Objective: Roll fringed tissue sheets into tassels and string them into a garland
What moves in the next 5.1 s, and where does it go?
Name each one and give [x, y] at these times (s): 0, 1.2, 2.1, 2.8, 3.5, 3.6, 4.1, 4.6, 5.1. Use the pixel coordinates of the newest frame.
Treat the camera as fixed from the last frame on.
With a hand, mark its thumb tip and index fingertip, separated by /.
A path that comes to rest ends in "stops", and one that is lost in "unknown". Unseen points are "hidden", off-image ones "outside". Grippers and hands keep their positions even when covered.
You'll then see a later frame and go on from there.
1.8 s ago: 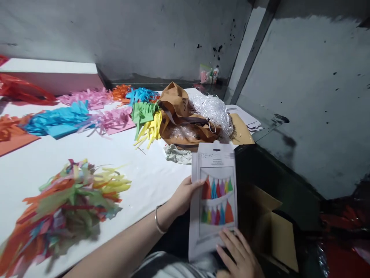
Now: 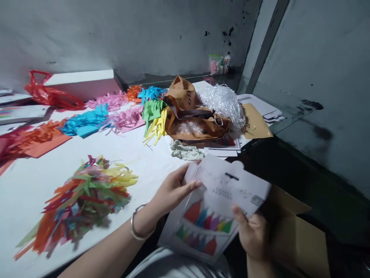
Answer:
white tassel garland package: [213, 211] [181, 209] [178, 218] [180, 219] [150, 210] [149, 214] [155, 218] [162, 207] [165, 205]
left hand: [201, 184]/[203, 171] [175, 183]/[184, 180] [173, 216]/[179, 196] [174, 231]/[167, 189] [136, 207]/[141, 203] [136, 208]/[142, 204] [138, 214]/[144, 205] [161, 237]/[153, 193] [164, 229]/[143, 193]
right hand: [237, 206]/[235, 200] [250, 182]/[251, 173] [190, 208]/[190, 211] [154, 222]/[154, 243] [168, 201]/[153, 189] [160, 197]/[154, 185] [165, 239]/[173, 220] [154, 229]/[163, 228] [137, 270]/[145, 238]

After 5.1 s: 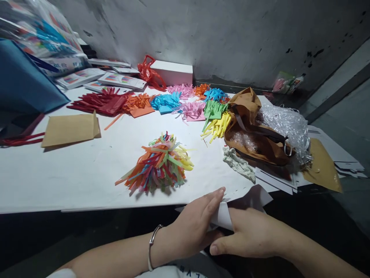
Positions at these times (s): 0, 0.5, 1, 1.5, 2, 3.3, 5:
white tassel garland package: [234, 210] [226, 210] [216, 207] [215, 185] [210, 210] [202, 206] [201, 210]
left hand: [221, 228]/[223, 190] [211, 218]/[227, 194] [200, 194]/[203, 188] [191, 190]/[193, 185] [188, 190]/[195, 189] [176, 190]/[173, 188] [182, 192]/[187, 194]
right hand: [215, 256]/[207, 227] [217, 221]/[214, 231] [228, 201]/[227, 196] [220, 204]/[220, 203] [224, 205]/[227, 198] [234, 204]/[239, 214] unknown

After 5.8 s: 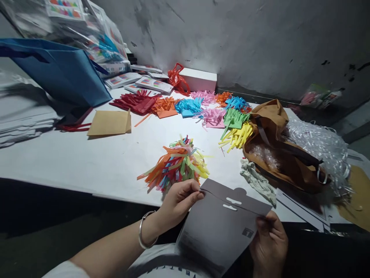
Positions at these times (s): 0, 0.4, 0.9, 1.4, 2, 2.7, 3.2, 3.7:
white tassel garland package: [223, 227] [220, 225] [218, 219] [217, 217] [212, 218] [215, 221] [212, 218] [216, 215]
left hand: [203, 192]/[197, 201] [206, 195]/[203, 204] [202, 189]/[202, 195] [202, 187]/[197, 195] [207, 196]/[210, 202] [217, 199]/[227, 185] [217, 192]/[227, 182] [216, 193]/[224, 178]
right hand: [259, 219]/[258, 220] [253, 219]/[254, 221] [247, 218]/[246, 213] [250, 210]/[246, 203] [250, 215]/[239, 208] [231, 196]/[238, 203] [232, 194]/[235, 196] [227, 199]/[243, 206]

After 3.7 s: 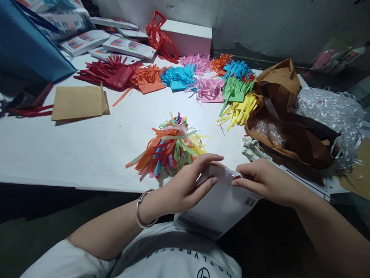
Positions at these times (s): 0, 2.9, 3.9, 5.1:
white tassel garland package: [217, 204] [210, 229] [225, 198] [221, 192]
folded brown sticker sheet: [80, 103] [205, 182] [231, 167] [238, 165]
left hand: [216, 179]/[225, 162] [220, 166]/[238, 164] [220, 170]/[218, 177] [213, 170]/[201, 181]
right hand: [229, 185]/[247, 190] [246, 222]/[235, 217] [280, 189]/[248, 175] unknown

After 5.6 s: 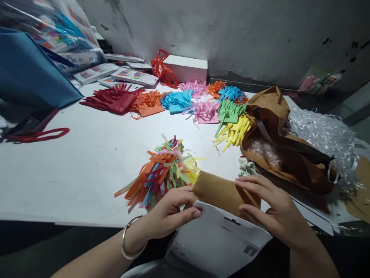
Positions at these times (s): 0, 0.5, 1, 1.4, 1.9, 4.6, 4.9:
white tassel garland package: [216, 242] [223, 248] [218, 248] [221, 251] [223, 250] outside [207, 270]
folded brown sticker sheet: [224, 196] [213, 194] [216, 200] [214, 201] [213, 200] [91, 128] [91, 128]
left hand: [202, 211]/[191, 220] [209, 222]/[200, 228] [204, 217]/[207, 222] [203, 219]/[212, 221] [205, 218]/[211, 224] [144, 212]/[146, 229] [205, 198]/[198, 215]
right hand: [241, 202]/[235, 185] [217, 205]/[209, 188] [216, 202]/[209, 202] [216, 204]/[211, 205] [219, 204]/[215, 205] [262, 257]/[271, 261] [248, 229]/[254, 238]

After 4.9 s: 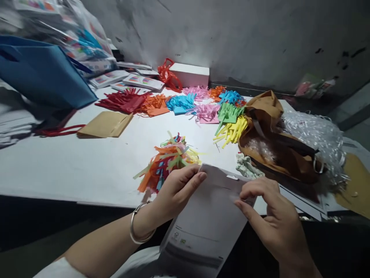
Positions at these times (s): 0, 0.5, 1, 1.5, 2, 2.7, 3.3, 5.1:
white tassel garland package: [205, 222] [206, 218] [205, 220] [210, 215] [206, 218] [207, 218] [211, 218] [192, 211]
left hand: [205, 173]/[199, 187] [208, 174]/[205, 186] [207, 175]/[203, 188] [203, 167]/[197, 180] [205, 173]/[201, 186] [207, 175]/[203, 188] [203, 169]/[200, 180] [187, 173]/[172, 174]
right hand: [239, 197]/[242, 202] [234, 190]/[235, 198] [233, 191]/[235, 199] [240, 208]/[236, 214] [236, 197]/[238, 203] [231, 187]/[235, 186] [229, 183]/[248, 162] unknown

